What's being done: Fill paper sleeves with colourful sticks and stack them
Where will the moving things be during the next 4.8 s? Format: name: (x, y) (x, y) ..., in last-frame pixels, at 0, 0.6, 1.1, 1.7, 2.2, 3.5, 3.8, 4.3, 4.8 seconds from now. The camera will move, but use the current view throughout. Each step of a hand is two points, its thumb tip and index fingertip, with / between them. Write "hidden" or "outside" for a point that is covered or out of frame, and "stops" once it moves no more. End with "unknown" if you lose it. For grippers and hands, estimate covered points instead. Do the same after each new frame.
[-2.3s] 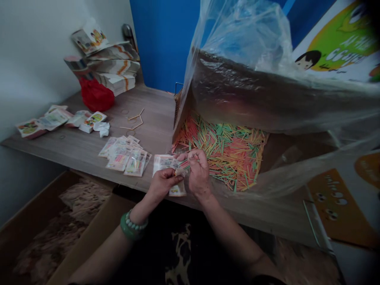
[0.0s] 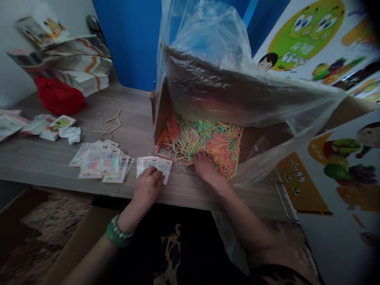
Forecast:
small printed sleeve: hidden hidden hidden hidden hidden (163, 169) (158, 166) (173, 176) (169, 175)
bunch of colourful sticks: hidden (214, 142) (183, 166) (177, 167) (187, 163) (188, 175) (183, 176) (181, 171) (184, 181)
left hand: (163, 175)/(163, 178) (162, 170)/(162, 168) (181, 165)/(184, 160) (179, 171)/(181, 166) (166, 168)/(167, 173) (161, 170)/(154, 166) (157, 163)/(153, 168) (177, 171)/(177, 172) (171, 171)/(163, 177)
right hand: (199, 161)/(194, 160) (212, 144)/(211, 143) (179, 168)/(177, 166) (172, 172)/(167, 170) (187, 164)/(183, 166) (181, 174)/(180, 170) (182, 177)/(180, 178) (179, 171)/(176, 171) (179, 181)/(178, 182)

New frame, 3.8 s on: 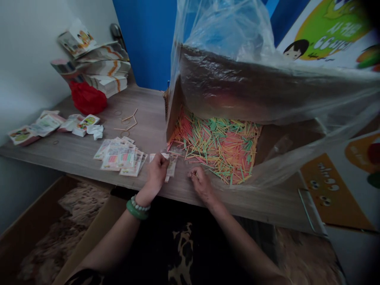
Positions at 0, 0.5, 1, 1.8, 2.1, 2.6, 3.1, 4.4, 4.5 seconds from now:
small printed sleeve: (169, 163) (183, 173) (180, 171) (186, 179) (185, 178) (191, 170) (209, 148) (126, 161) (126, 161)
bunch of colourful sticks: (193, 174) (191, 169) (194, 179) (193, 166) (192, 167) hidden hidden hidden hidden
left hand: (168, 160)/(164, 165) (187, 169)/(187, 170) (181, 168)/(173, 174) (189, 175)/(181, 181) (189, 175)/(182, 180) (195, 161)/(196, 164) (204, 143)/(205, 144) (162, 164)/(162, 171) (171, 166)/(170, 169)
right hand: (192, 175)/(190, 176) (189, 169)/(186, 169) (189, 179)/(188, 180) (200, 154)/(200, 157) (197, 154)/(197, 158) (191, 156)/(188, 158) (215, 151)/(214, 155) (171, 171)/(166, 164) (172, 174)/(167, 171)

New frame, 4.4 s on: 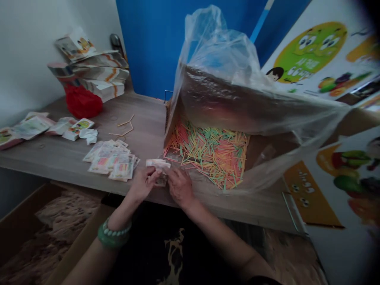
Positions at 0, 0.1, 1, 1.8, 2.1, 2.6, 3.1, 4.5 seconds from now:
small printed sleeve: (159, 173) (164, 169) (183, 186) (182, 189) (180, 183) (201, 175) (196, 173) (181, 182)
bunch of colourful sticks: hidden hidden hidden hidden (216, 155) hidden hidden (199, 164)
left hand: (161, 169)/(161, 176) (170, 171)/(168, 175) (187, 180)/(184, 178) (186, 184)/(184, 183) (183, 179)/(182, 179) (198, 172)/(203, 172) (188, 174)/(197, 170) (188, 177)/(180, 181)
right hand: (169, 176)/(163, 170) (170, 180)/(165, 177) (219, 171)/(219, 166) (226, 160)/(223, 158) (211, 156)/(207, 157) (189, 172)/(185, 170) unknown

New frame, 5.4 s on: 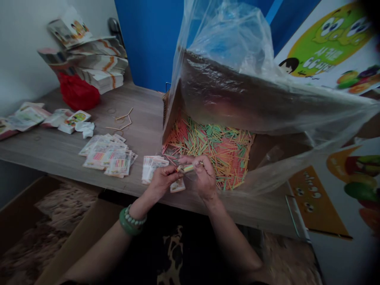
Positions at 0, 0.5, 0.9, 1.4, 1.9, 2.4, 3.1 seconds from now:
left hand: (186, 174)/(180, 178) (185, 175)/(182, 177) (185, 176)/(175, 183) (189, 174)/(187, 180) (183, 170)/(184, 169) (184, 170)/(186, 172) (175, 169)/(176, 174)
right hand: (195, 161)/(192, 166) (198, 161)/(195, 166) (189, 160)/(187, 166) (184, 166)/(180, 170) (191, 171)/(187, 165) (200, 161)/(195, 162) (177, 175)/(172, 168)

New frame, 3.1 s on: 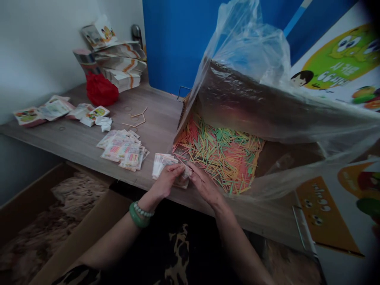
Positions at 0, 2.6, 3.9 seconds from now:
small printed sleeve: (183, 177) (144, 159) (144, 159)
small printed sleeve: hidden (189, 175) (200, 186)
left hand: (187, 166)/(187, 172) (189, 177)/(189, 181) (201, 182)/(200, 185)
right hand: (188, 173)/(183, 166) (229, 166)/(224, 166) (223, 170)/(221, 171)

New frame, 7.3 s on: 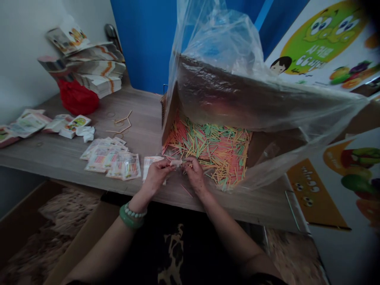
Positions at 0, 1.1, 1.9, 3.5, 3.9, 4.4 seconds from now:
small printed sleeve: (173, 166) (179, 179) (180, 171) (128, 167) stops
bunch of colourful sticks: hidden hidden hidden (191, 163) (191, 164) (173, 170)
left hand: (178, 167)/(174, 171) (184, 177)/(176, 182) (181, 167)/(185, 169) (166, 178)/(163, 185) (167, 178)/(158, 187) (168, 178)/(168, 187)
right hand: (183, 165)/(183, 162) (190, 154)/(187, 153) (196, 157)/(190, 159) (192, 157)/(187, 159) (191, 160)/(188, 160) (173, 168)/(170, 170)

